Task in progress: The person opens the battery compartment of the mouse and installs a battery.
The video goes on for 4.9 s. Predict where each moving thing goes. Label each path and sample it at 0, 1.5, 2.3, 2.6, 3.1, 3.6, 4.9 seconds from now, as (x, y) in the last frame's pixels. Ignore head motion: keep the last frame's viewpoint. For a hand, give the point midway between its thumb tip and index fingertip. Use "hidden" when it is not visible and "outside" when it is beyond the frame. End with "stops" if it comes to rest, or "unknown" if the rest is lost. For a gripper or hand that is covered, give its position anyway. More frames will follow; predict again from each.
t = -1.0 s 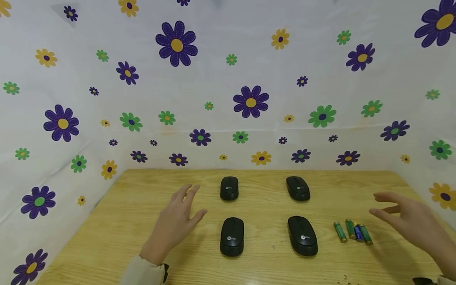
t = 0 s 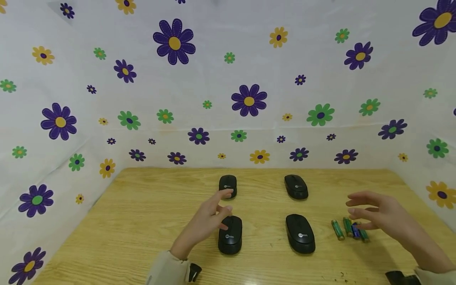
black wireless mouse: (300, 234) (300, 234) (300, 234) (300, 234) (300, 234) (298, 230) (296, 221)
left hand: (234, 197) (267, 206) (279, 214) (280, 213) (283, 217) (288, 218) (287, 214)
right hand: (347, 201) (326, 208) (314, 214) (312, 215) (309, 219) (306, 219) (303, 213)

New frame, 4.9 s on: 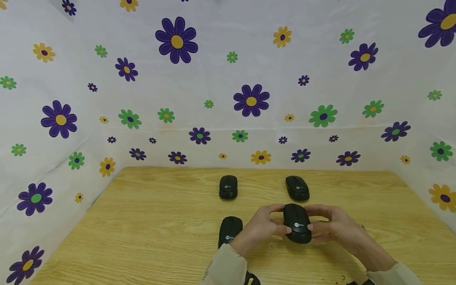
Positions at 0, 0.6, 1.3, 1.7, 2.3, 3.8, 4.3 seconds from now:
black wireless mouse: (297, 223) (291, 223) (275, 225) (268, 223) (267, 223) (270, 221) (269, 227)
left hand: (288, 215) (282, 215) (267, 216) (259, 215) (259, 217) (264, 210) (265, 214)
right hand: (304, 215) (298, 215) (283, 215) (275, 214) (275, 212) (273, 209) (271, 208)

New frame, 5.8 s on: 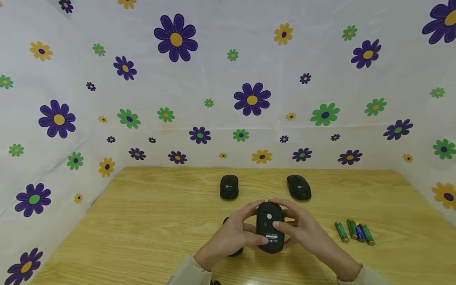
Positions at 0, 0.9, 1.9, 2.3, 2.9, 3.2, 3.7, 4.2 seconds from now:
black battery cover: (276, 212) (298, 191) (315, 206) (316, 210) (317, 218) (315, 221) stops
right hand: (272, 208) (297, 187) (312, 201) (316, 205) (316, 212) (315, 214) (319, 213) (333, 206)

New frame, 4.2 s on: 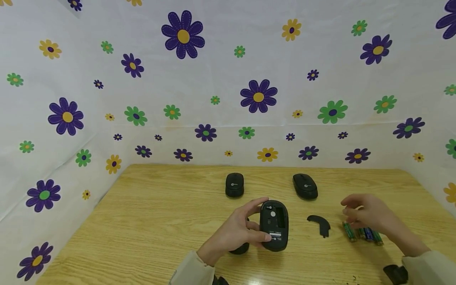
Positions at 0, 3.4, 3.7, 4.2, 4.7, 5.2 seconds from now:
green AA battery: (377, 237) hidden (373, 222) (364, 216) (354, 212) (342, 208)

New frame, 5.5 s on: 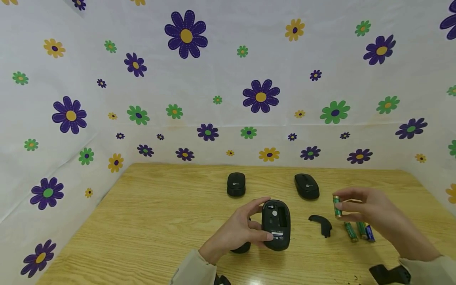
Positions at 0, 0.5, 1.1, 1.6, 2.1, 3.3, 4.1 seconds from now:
green AA battery: (337, 206) (328, 204) (311, 203) (301, 205) (293, 205) (281, 215) (282, 214)
right hand: (332, 199) (322, 197) (306, 196) (296, 197) (290, 197) (284, 199) (284, 202)

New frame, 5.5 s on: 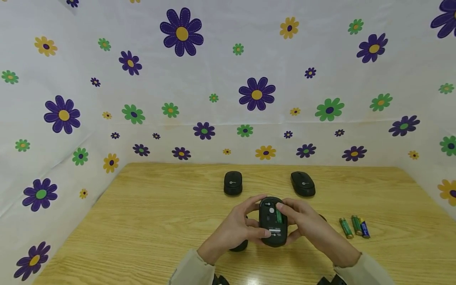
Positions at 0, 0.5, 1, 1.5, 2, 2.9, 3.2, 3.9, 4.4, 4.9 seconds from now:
black wireless mouse: (273, 222) (274, 221) (276, 220) (288, 217) (298, 216) (308, 223) (306, 225) (302, 228) stops
green AA battery: (279, 215) (280, 214) (282, 213) (294, 211) (303, 210) (313, 215) (310, 217) (306, 221) stops
left hand: (269, 210) (271, 210) (273, 209) (283, 206) (291, 207) (298, 213) (296, 216) (294, 217) (287, 205) (287, 192)
right hand: (272, 203) (273, 203) (276, 203) (288, 199) (297, 200) (310, 208) (311, 210) (310, 215) (317, 201) (320, 189)

